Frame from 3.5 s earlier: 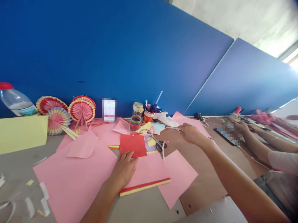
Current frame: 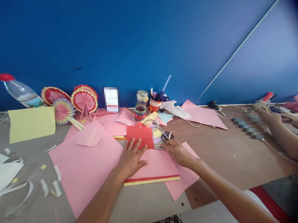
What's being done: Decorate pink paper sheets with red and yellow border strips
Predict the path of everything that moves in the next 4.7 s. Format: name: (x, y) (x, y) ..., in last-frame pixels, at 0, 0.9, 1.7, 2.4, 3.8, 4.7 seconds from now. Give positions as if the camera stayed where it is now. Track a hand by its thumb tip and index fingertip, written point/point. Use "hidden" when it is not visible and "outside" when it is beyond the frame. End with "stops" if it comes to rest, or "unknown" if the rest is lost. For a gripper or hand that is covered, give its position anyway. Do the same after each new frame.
silver utility knife: (160, 147) (155, 149) (150, 150) (150, 151) (153, 152) (145, 154)
left hand: (145, 161)/(146, 146) (146, 161)/(145, 146) (148, 163)/(146, 146) (139, 164)/(138, 146) (140, 167)/(139, 147) (141, 168)/(139, 147)
right hand: (168, 147)/(160, 146) (167, 150)/(159, 147) (161, 150)/(153, 148) (162, 149)/(154, 148) (165, 151)/(155, 149) (157, 154)/(149, 151)

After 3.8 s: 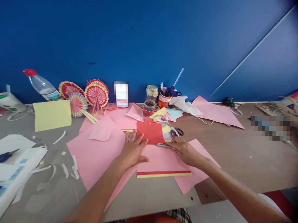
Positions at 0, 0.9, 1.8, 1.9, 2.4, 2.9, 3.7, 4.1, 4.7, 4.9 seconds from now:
red paper sheet: (150, 133) (150, 133) (150, 133) (150, 133) (150, 133) (150, 133) (151, 130) (172, 113) (167, 122) (160, 136)
silver utility knife: (164, 145) (156, 146) (151, 150) (153, 148) (172, 128) (171, 124) stops
left hand: (149, 160)/(148, 141) (150, 161)/(148, 141) (150, 161)/(148, 140) (150, 161)/(149, 138) (136, 144)/(138, 137) (139, 146)/(141, 139) (134, 146)/(139, 136) (137, 146)/(141, 139) (140, 146)/(144, 138) (140, 142)/(136, 128)
right hand: (174, 146)/(164, 143) (166, 148)/(158, 146) (159, 152)/(151, 147) (161, 150)/(154, 147) (180, 133)/(173, 129) (158, 137)/(154, 131) (161, 125)/(159, 119) (184, 116)/(183, 114) (178, 117)/(173, 111) (173, 120)/(168, 115)

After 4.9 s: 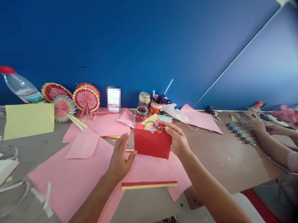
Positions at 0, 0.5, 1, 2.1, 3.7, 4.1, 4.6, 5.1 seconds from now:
red paper sheet: (152, 143) (136, 155) (136, 160) (139, 153) (173, 153) (151, 141) (168, 154) (157, 164)
pink sheet with red and yellow borders: (149, 170) (149, 170) (149, 170) (149, 170) (148, 166) (148, 164) (143, 165) (118, 164)
left hand: (133, 149)/(129, 134) (128, 144)/(129, 141) (130, 145)/(130, 144) (129, 143)/(128, 144) (139, 173)/(138, 167) (140, 170)/(142, 162) (134, 172)/(136, 165) (134, 168)/(134, 165)
right hand: (165, 127)/(160, 123) (156, 133)/(153, 124) (147, 139)/(149, 145) (150, 142)/(153, 144) (181, 141)/(176, 138) (162, 132)/(159, 130) (172, 135)/(172, 136) (167, 147)/(167, 150)

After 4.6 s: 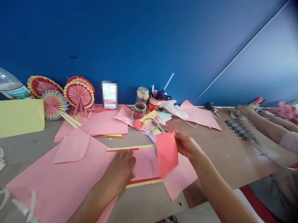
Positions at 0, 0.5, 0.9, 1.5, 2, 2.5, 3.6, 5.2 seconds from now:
red paper sheet: (167, 154) (155, 162) (156, 163) (157, 163) (156, 164) (150, 166) (162, 153) hidden
pink sheet with red and yellow borders: (141, 165) (114, 164) (114, 164) (114, 164) (114, 164) (114, 164) (129, 151) (146, 162)
left hand: (132, 173)/(134, 165) (131, 168)/(132, 164) (138, 169)/(138, 160) (144, 177)/(143, 159) (144, 177)/(143, 158) (143, 177)/(143, 159) (140, 160)/(140, 148) (141, 169)/(141, 158)
right hand: (172, 134)/(171, 135) (166, 146)/(166, 149) (167, 147)/(166, 149) (168, 149)/(166, 145) (167, 151)/(164, 145) (157, 157)/(151, 152) (174, 138)/(173, 129) unknown

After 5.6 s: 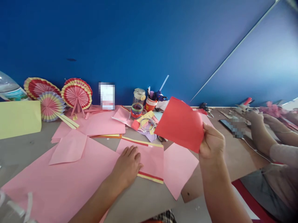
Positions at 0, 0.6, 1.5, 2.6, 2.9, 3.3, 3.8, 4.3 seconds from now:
red paper sheet: (182, 125) (136, 134) hidden (135, 136) (132, 134) stops
pink sheet with red and yellow borders: (144, 159) (139, 169) stops
black-handled scissors: (161, 138) (161, 138) (161, 138) (161, 138) (158, 134) (158, 133) (165, 138) (182, 140)
left hand: (139, 163)/(141, 157) (138, 139)/(135, 135) unknown
right hand: (199, 123)/(197, 120) (152, 141)/(155, 134) (163, 135)/(161, 134) (162, 128)/(161, 127) (165, 134)/(165, 132) (159, 138)/(159, 131) (172, 142)/(166, 139) (189, 140)/(178, 142)

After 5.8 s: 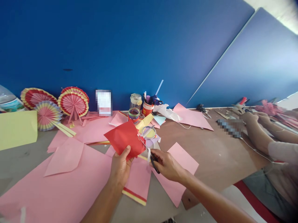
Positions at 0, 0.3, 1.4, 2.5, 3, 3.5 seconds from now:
right hand: (156, 163)/(149, 160) (155, 163)/(148, 158) (153, 173)/(148, 168) (149, 167)/(147, 165) (147, 161)/(145, 160) (148, 162)/(146, 161)

